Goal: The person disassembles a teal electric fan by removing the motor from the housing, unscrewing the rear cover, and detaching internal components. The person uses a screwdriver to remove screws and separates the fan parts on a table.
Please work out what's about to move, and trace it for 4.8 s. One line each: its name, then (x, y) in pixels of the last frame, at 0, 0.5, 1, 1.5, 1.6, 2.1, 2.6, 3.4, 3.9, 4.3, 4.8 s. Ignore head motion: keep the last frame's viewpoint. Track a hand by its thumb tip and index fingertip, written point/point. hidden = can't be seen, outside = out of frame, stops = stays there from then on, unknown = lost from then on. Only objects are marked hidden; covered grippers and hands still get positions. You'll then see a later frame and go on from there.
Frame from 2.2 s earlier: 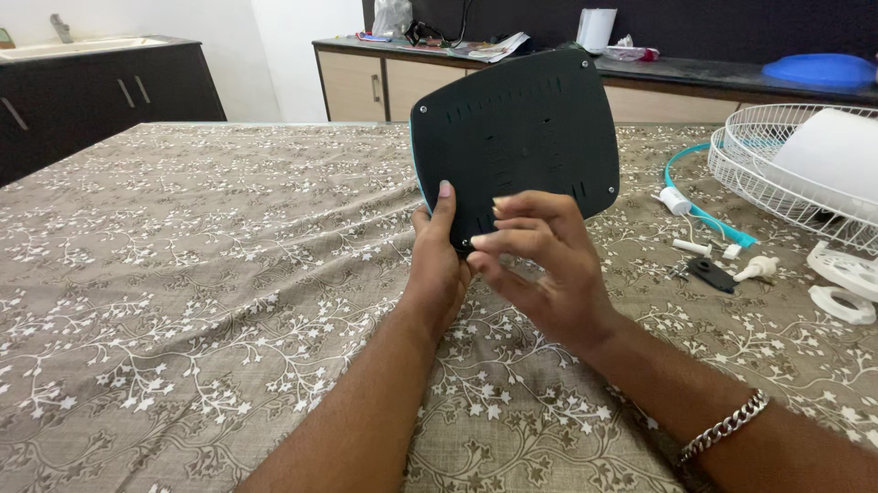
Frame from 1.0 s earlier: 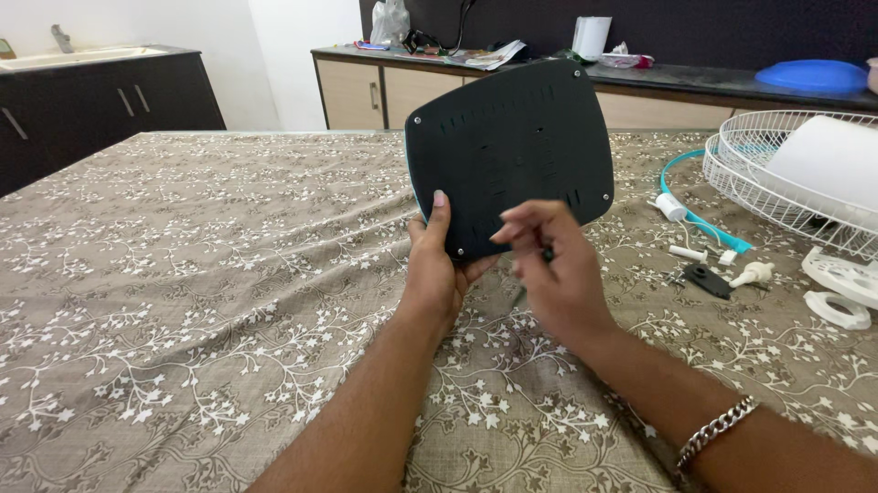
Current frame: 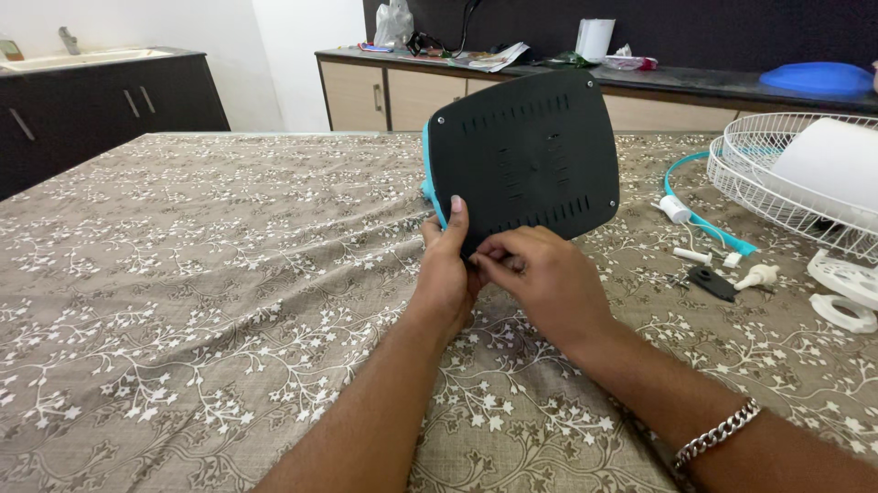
teal fan body with black base plate: (523, 162) (523, 162) (525, 164) (523, 163) (523, 163) (524, 161) (526, 161) (526, 163) (495, 166) (494, 176) (500, 190)
green screwdriver: (514, 263) (513, 264) (511, 266) (511, 265) (511, 265) (511, 264) (508, 256) (501, 262) (649, 198) (679, 245) (744, 239)
small silver screw: (471, 259) (471, 258) (474, 258) (470, 259) (468, 257) (470, 257) (467, 255) (551, 223) (597, 204) hidden hidden
small silver screw: (440, 119) (442, 121) (445, 122) (442, 123) (442, 123) (442, 122) (443, 120) (443, 118) (401, 112) (406, 118) (420, 128)
small silver screw: (612, 203) (612, 207) (613, 212) (612, 211) (613, 210) (613, 208) (614, 209) (614, 211) (592, 215) (586, 232) (584, 248)
small silver screw: (590, 84) (591, 87) (596, 92) (594, 89) (594, 90) (594, 88) (596, 88) (596, 90) (579, 80) (582, 99) (594, 122)
left hand: (452, 199)/(460, 208) (452, 201)/(460, 208) (453, 199)/(460, 210) (451, 204)/(460, 215) (449, 202)/(459, 211) (448, 202)/(460, 211) (451, 203)/(459, 214) (451, 202)/(459, 213) (402, 188)/(414, 198) (399, 191)/(409, 203) (408, 200)/(427, 212)
right hand: (479, 263)/(486, 250) (479, 266)/(488, 257) (481, 268)/(483, 249) (478, 269)/(484, 253) (475, 271)/(477, 250) (476, 266)/(474, 248) (475, 262)/(486, 253) (477, 272)/(473, 255) (614, 215)/(604, 213) (655, 270)/(650, 261) (712, 164)/(682, 167)

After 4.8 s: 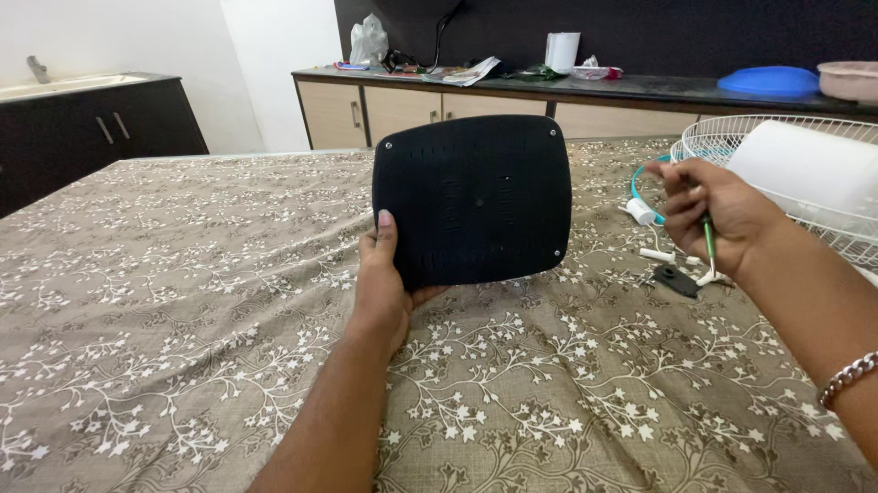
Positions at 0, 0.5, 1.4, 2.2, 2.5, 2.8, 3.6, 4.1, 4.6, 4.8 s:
teal fan body with black base plate: (472, 201) (460, 221) (485, 230) (486, 227) stops
green screwdriver: (708, 236) (579, 207) (475, 173) (451, 196) (445, 201) (443, 206) (421, 196) (405, 189) (402, 195) (394, 205)
small silver screw: (388, 145) (371, 179) (407, 183) (407, 183) (407, 183) (402, 182) hidden hidden hidden hidden
small silver screw: (556, 253) (548, 265) hidden hidden hidden hidden hidden hidden hidden (552, 274)
small silver screw: (553, 133) (542, 145) (553, 159) stops
left hand: (381, 216)/(402, 226) (390, 234)/(377, 241) (427, 209)/(395, 196) (414, 191)/(394, 169) (413, 195)/(402, 172) (407, 193)/(397, 169) (402, 194)/(389, 159) (395, 192)/(401, 180) (396, 193)/(395, 173) (402, 196)/(410, 178)
right hand: (672, 166)/(646, 169) (577, 147)/(557, 160) (510, 122)/(477, 150) (430, 205)/(437, 178) (428, 210)/(429, 185) (431, 212)/(422, 190) (415, 210)/(404, 191) (408, 227)/(394, 195) (404, 223)/(385, 201) (393, 248)/(363, 236)

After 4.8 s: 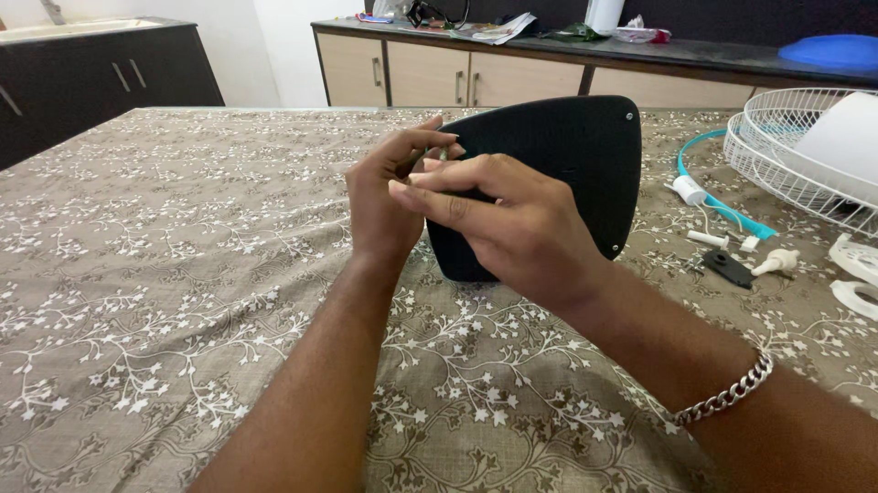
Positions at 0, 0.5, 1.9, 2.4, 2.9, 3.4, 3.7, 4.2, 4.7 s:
green screwdriver: (436, 159) (453, 161) (454, 160) (455, 159) (457, 158) (458, 157) (487, 138) (535, 107) (593, 166)
left hand: (438, 156)/(448, 135) (440, 151)/(434, 119) (443, 156)/(437, 119) (440, 153)/(437, 123) (437, 150)/(436, 121) (443, 152)/(442, 122) (442, 152)/(443, 121) (456, 148)/(445, 132) (564, 185)/(551, 127)
right hand: (432, 209)/(401, 192) (464, 175)/(443, 139) (452, 186)/(436, 164) (451, 185)/(429, 166) (465, 185)/(448, 160) (459, 194)/(441, 168) (465, 188)/(441, 159) (513, 121)/(507, 104) (552, 174)/(545, 168)

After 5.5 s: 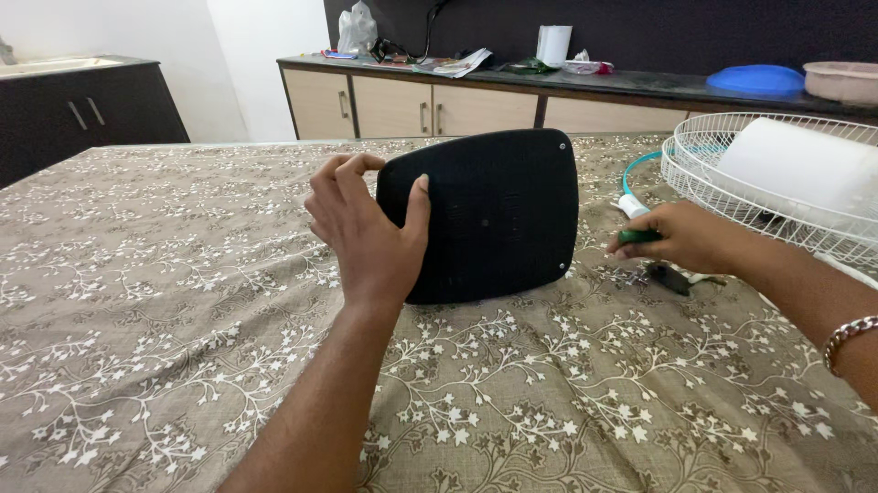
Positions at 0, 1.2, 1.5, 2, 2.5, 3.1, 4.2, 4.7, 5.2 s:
teal fan body with black base plate: (479, 218) (478, 214) (483, 168) (423, 157) (405, 168) (398, 173) (410, 173) stops
green screwdriver: (638, 237) (603, 228) (581, 224) (571, 207) (580, 207) (569, 219) (556, 209) (554, 217) (551, 216)
small silver screw: (562, 266) (554, 272) (544, 254) (511, 221) (507, 219) (505, 218) (513, 224) stops
small silver screw: (562, 145) (567, 152) (583, 136) (511, 88) (482, 82) (471, 86) (488, 96) stops
left hand: (419, 183)/(373, 162) (429, 251)/(403, 239) (413, 193)/(414, 197) (492, 206)/(480, 211) (490, 213)/(479, 207) (489, 216)/(489, 215) (499, 221)/(493, 213) stops
right hand: (616, 257)/(610, 251) (570, 234)/(572, 237) (553, 220)/(559, 252) (598, 172)/(563, 202) (567, 210)/(561, 204) (543, 222)/(561, 208) (535, 221)/(553, 187) (548, 225)/(551, 181) (545, 230)/(545, 185)

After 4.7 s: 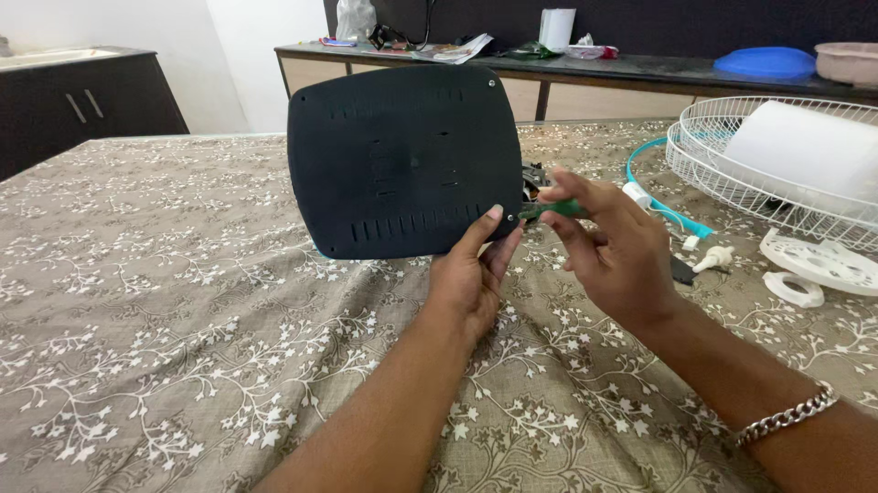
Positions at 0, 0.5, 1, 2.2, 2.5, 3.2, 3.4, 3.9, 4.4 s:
teal fan body with black base plate: (406, 162) (409, 162) (413, 164) (400, 163) (403, 163) (408, 164) (406, 162) (414, 171) (436, 172)
green screwdriver: (556, 208) (553, 207) (562, 199) (557, 204) (557, 211) (547, 219) (562, 195) (563, 229) (546, 235)
small silver screw: (491, 82) (494, 82) (500, 84) (485, 78) (485, 78) (491, 83) (490, 80) (497, 90) (523, 105)
left hand: (497, 215)/(491, 212) (500, 213)/(496, 208) (501, 212)/(498, 207) (499, 211)/(484, 200) (502, 212)/(486, 201) (504, 212)/(487, 201) (504, 213)/(487, 203) (499, 216)/(503, 217) (516, 232)/(515, 225)
right hand: (550, 217)/(553, 171) (546, 222)/(547, 175) (556, 215)/(558, 177) (550, 211)/(562, 163) (550, 217)/(553, 180) (543, 231)/(549, 192) (563, 204)/(579, 152) (521, 232)/(541, 247) (525, 234)/(541, 240)

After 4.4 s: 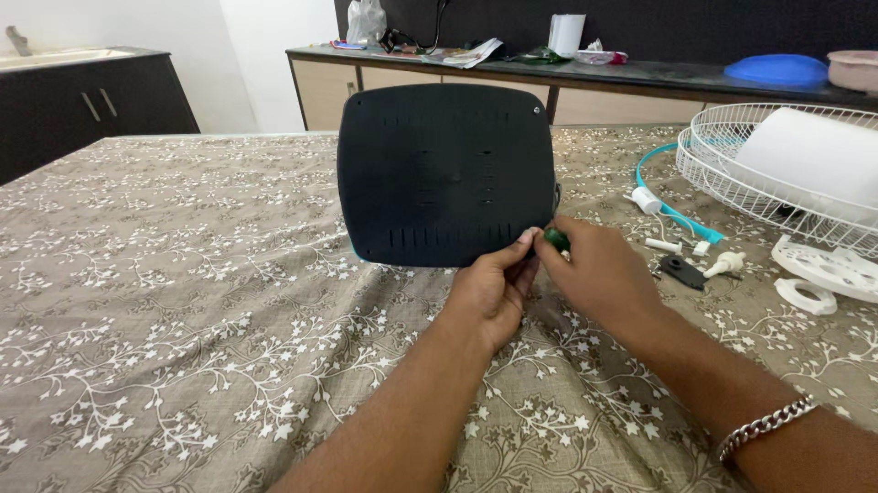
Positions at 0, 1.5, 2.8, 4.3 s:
teal fan body with black base plate: (447, 175) (443, 176) (445, 184) (442, 222)
green screwdriver: (557, 240) (616, 207) (588, 201) (591, 143)
small silver screw: (536, 110) (533, 105) (536, 112) (538, 147)
left hand: (527, 237)/(526, 229) (488, 212)/(504, 230) (507, 223)/(510, 244) (537, 167)/(539, 118)
right hand: (536, 238)/(552, 245) (581, 218)/(584, 213) (563, 196)/(550, 211) (568, 146)/(588, 128)

